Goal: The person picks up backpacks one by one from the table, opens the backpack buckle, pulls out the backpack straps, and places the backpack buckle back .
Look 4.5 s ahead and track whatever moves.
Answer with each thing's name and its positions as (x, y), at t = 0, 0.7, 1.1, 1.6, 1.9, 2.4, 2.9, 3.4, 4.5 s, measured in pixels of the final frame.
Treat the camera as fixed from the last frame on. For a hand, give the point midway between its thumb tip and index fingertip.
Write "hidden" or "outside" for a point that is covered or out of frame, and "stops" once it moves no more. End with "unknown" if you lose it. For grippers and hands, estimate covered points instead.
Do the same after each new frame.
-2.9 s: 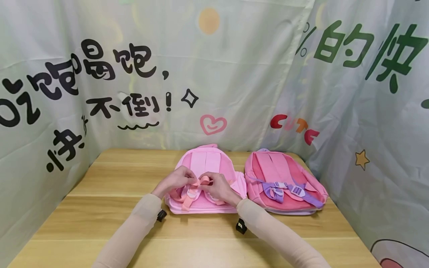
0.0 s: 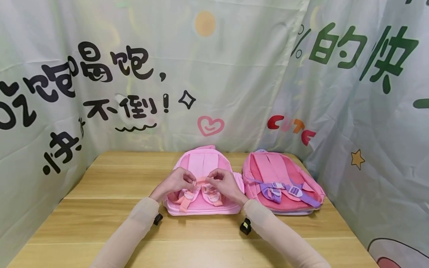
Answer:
right hand: (210, 180) (215, 170) (218, 169) (224, 166) (216, 175) (206, 187) (204, 187) (204, 185) (208, 180)

